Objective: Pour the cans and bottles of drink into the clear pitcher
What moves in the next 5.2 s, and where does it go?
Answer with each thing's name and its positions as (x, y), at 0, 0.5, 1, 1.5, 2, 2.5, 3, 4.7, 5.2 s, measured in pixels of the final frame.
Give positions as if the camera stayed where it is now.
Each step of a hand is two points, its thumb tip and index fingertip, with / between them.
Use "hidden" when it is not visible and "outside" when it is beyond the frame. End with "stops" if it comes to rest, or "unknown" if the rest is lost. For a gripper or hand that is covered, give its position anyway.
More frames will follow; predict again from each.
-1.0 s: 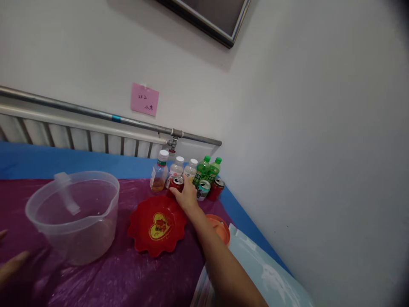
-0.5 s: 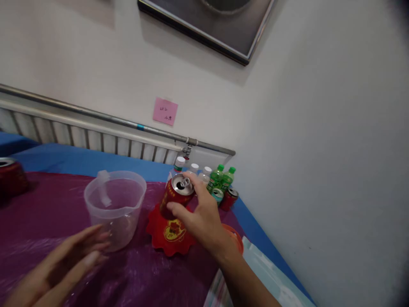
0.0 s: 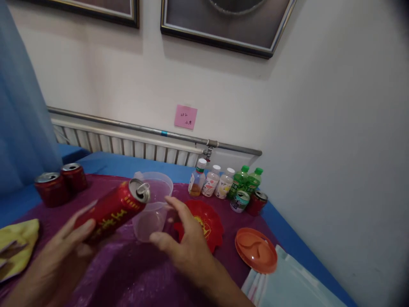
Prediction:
red drink can: (115, 210) (143, 181) (153, 186) (154, 185) (153, 185) (147, 184) (130, 180) hidden (25, 206)
yellow cloth: (17, 247) (17, 247) (17, 247) (17, 247) (17, 247) (17, 247) (17, 247) (17, 247) (64, 247)
left hand: (94, 213)/(106, 204) (145, 180)/(127, 158) (154, 188)/(144, 166) (155, 188)/(145, 165) (155, 189)/(144, 166) (153, 187)/(140, 167) (135, 189)/(105, 166) unknown
right hand: (149, 239)/(161, 198) (188, 228)/(188, 211) (186, 233)/(185, 217) (186, 233)/(184, 219) (185, 234)/(183, 220) (185, 232)/(182, 221) (184, 233)/(181, 222) (180, 240)/(176, 229) (179, 243)/(173, 231)

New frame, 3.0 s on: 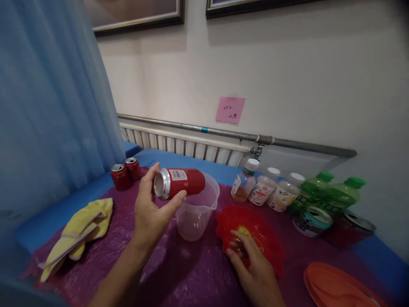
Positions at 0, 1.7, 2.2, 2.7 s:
red drink can: (180, 182) hidden (104, 191) (104, 191)
yellow cloth: (80, 234) (80, 234) (119, 244) (165, 256)
right hand: (231, 247)/(227, 232) (226, 253)/(220, 238) (225, 257)/(218, 240) (252, 280)/(247, 262)

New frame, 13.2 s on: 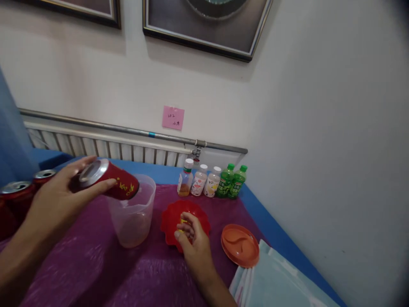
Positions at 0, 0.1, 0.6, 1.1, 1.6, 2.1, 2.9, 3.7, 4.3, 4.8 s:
red drink can: (111, 180) (122, 184) (129, 189) (130, 188) (130, 189) (130, 189) (129, 189) (130, 189) (127, 188) (110, 198)
left hand: (114, 176)/(100, 157) (127, 180)/(111, 162) (137, 188)/(128, 170) (138, 187)/(128, 169) (135, 187)/(130, 168) (140, 187)/(125, 170) (137, 187)/(127, 170) (137, 188)/(127, 169) (134, 186)/(119, 166) unknown
right hand: (177, 232)/(180, 215) (182, 230)/(184, 216) (180, 233)/(181, 220) (179, 234)/(180, 221) (179, 236)/(178, 224) (178, 239)/(175, 225) (177, 243)/(174, 228) (176, 243)/(173, 229) stops

